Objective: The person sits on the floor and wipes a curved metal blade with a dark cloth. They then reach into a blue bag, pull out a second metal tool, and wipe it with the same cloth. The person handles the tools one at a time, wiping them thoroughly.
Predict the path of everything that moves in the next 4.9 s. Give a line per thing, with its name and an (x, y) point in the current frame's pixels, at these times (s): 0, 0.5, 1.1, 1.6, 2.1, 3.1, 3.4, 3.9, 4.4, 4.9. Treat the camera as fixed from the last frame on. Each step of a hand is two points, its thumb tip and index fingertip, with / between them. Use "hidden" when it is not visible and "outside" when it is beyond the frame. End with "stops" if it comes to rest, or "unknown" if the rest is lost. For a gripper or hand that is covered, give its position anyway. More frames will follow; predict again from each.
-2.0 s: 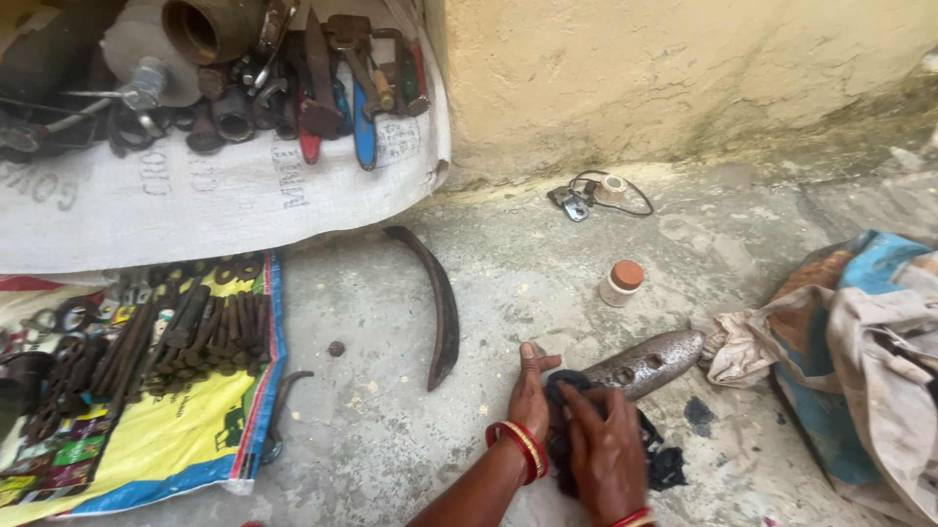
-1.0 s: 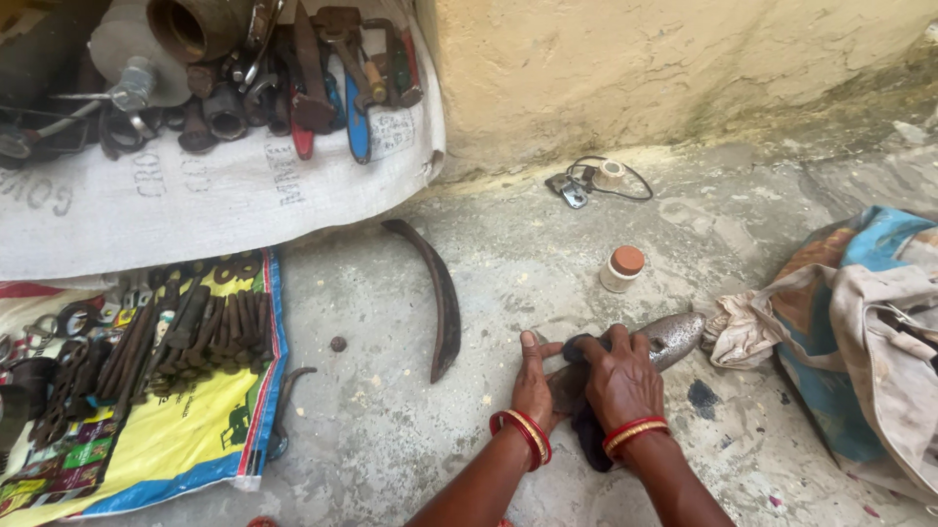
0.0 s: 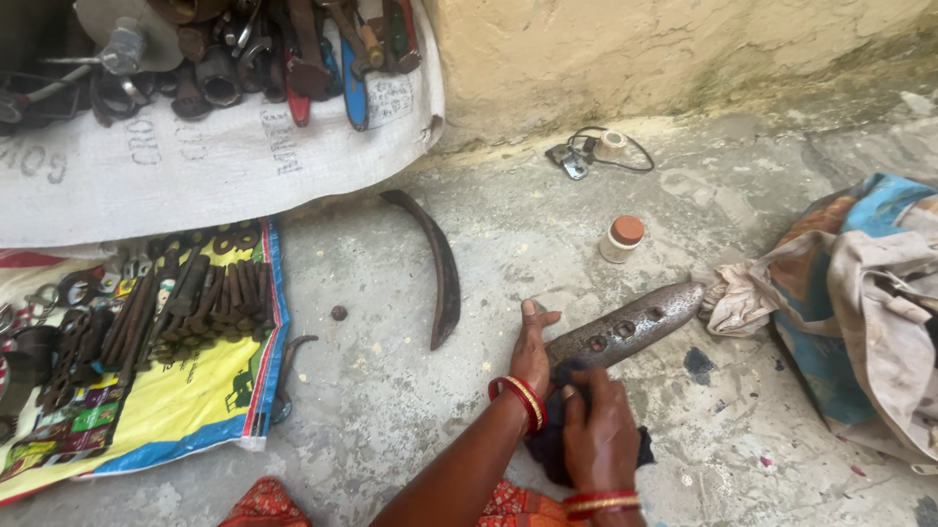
dark cloth: (572, 425) (579, 413) (572, 405) (593, 405) (648, 388) (638, 379) (635, 373) (653, 367) (633, 380) (638, 371)
left hand: (520, 300)/(561, 311) (525, 301)/(556, 315) (521, 305)/(560, 319) (527, 306)/(556, 316) (562, 334)/(557, 313) (608, 363)/(592, 309) (610, 359)/(591, 302) (604, 360)/(588, 306) stops
right hand: (571, 390)/(577, 376) (598, 356)/(599, 348) (575, 335)/(564, 329) (591, 332)/(576, 315) (696, 327)/(691, 310) (670, 320)/(653, 300) (659, 311)/(651, 290) (682, 297)/(669, 276) (637, 318)/(624, 301) (624, 330)/(618, 306)

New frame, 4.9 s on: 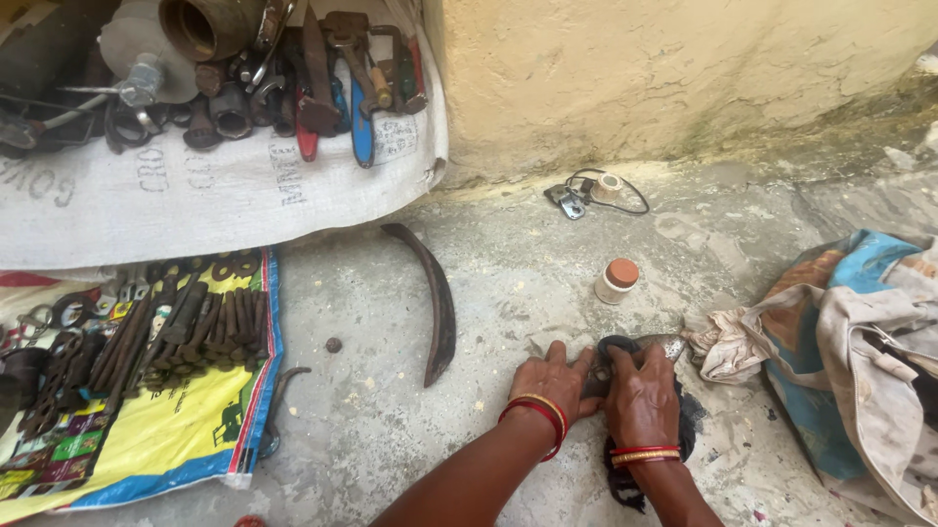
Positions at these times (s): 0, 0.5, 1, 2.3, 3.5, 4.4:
right hand: (623, 374)/(617, 349) (659, 345)/(654, 335) (671, 352)/(663, 335) (666, 353)/(665, 342) (675, 347)/(672, 332) (608, 370)/(604, 352)

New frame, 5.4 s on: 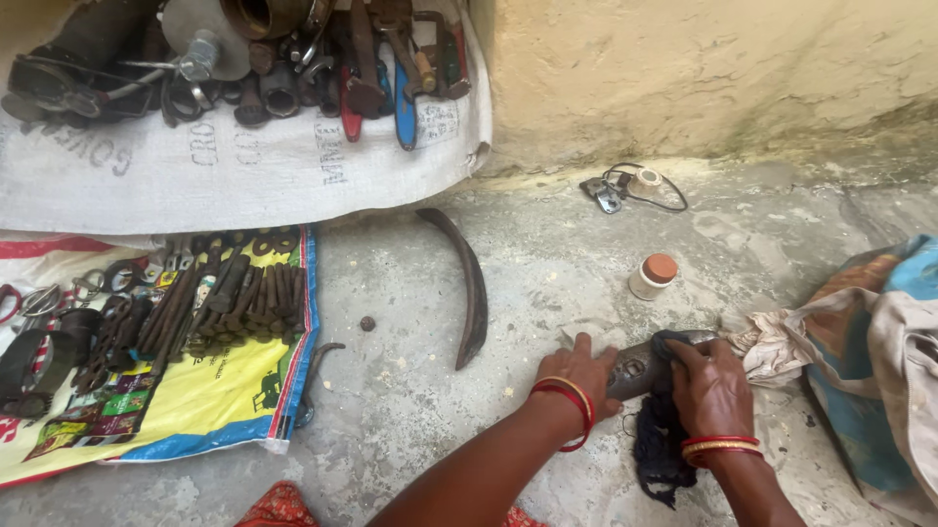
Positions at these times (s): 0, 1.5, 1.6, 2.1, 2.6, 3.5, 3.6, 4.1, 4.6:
dark cloth: (664, 420) (606, 440) (602, 451) (594, 441) (599, 442) (590, 440) (599, 445) (615, 442) (630, 433)
left hand: (620, 414)/(610, 349) (552, 325)/(567, 348) (554, 324)/(569, 347) (550, 322)/(569, 350) (547, 321)/(567, 348) (550, 325)/(567, 351) (548, 325)/(567, 353) (552, 327)/(565, 352) (579, 360)/(568, 356)
right hand: (680, 363)/(674, 343) (584, 400)/(581, 380) (576, 412)/(572, 391) (599, 405)/(599, 391) (616, 402)/(614, 386) (596, 400)/(594, 384) (616, 387)/(611, 370) (637, 373)/(631, 362) (657, 366)/(650, 358)

